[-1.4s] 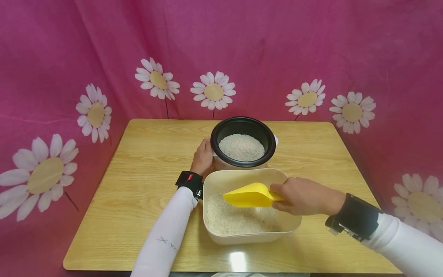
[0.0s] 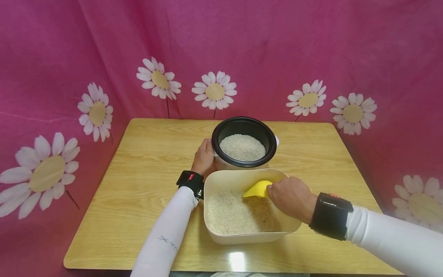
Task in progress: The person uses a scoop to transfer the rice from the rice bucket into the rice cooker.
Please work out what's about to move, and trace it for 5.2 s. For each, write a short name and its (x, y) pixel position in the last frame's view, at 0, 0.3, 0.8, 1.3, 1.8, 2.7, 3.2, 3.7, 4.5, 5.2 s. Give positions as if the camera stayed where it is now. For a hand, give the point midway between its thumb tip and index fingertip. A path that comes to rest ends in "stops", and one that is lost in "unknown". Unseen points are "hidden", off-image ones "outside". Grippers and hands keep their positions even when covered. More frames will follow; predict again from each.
yellow plastic scoop: (261, 189) (264, 195) (265, 214) (260, 219) (254, 219) (248, 217) stops
right hand: (278, 193) (281, 200) (284, 212) (275, 219) (268, 220) (262, 218) stops

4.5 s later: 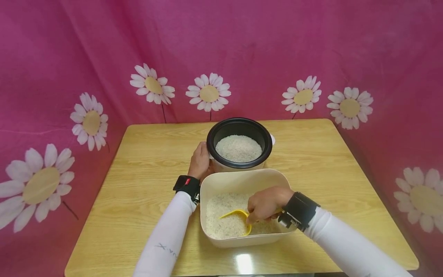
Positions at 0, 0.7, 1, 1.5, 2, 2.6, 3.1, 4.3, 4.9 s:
yellow plastic scoop: (242, 219) (242, 220) (242, 219) (242, 220) (242, 220) (242, 220) (242, 219) (239, 214) (238, 207)
right hand: (255, 218) (256, 218) (255, 218) (254, 218) (254, 219) (254, 218) (255, 217) (256, 207) (256, 204)

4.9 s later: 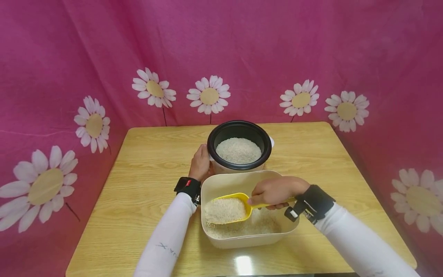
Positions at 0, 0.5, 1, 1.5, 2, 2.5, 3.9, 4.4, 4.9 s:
yellow plastic scoop: (238, 208) (242, 204) (246, 200) (246, 193) (250, 183) (252, 167) (252, 143) stops
right hand: (256, 204) (259, 202) (264, 200) (264, 198) (266, 191) (268, 180) (262, 160) stops

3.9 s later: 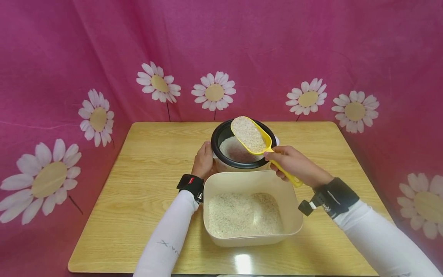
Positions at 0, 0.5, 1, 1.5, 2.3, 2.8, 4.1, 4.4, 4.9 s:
yellow plastic scoop: (258, 142) (257, 141) (258, 140) (257, 138) (258, 137) (259, 136) (263, 131) (263, 129) (264, 127)
right hand: (267, 160) (267, 159) (267, 157) (266, 155) (267, 152) (269, 152) (275, 145) (276, 144) (278, 142)

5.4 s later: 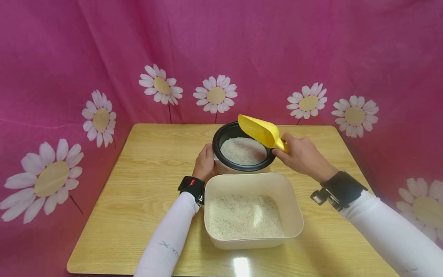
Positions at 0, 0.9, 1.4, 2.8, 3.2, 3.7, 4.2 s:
yellow plastic scoop: (264, 134) (258, 172) (261, 186) (260, 190) (263, 197) (265, 201) (272, 219)
right hand: (278, 149) (276, 183) (281, 196) (280, 195) (282, 198) (284, 203) (288, 214)

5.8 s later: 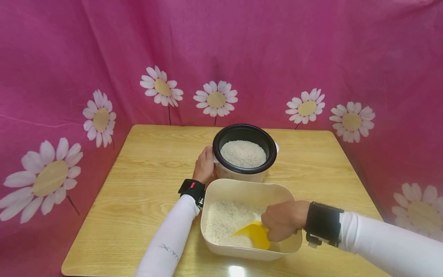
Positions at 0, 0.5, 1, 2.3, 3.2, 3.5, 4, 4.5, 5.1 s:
yellow plastic scoop: (257, 234) (252, 233) (248, 233) (241, 231) (239, 230) (238, 230) (238, 230) (238, 228) (235, 227)
right hand: (277, 231) (272, 233) (266, 231) (257, 231) (255, 229) (255, 228) (255, 226) (255, 226) (256, 223)

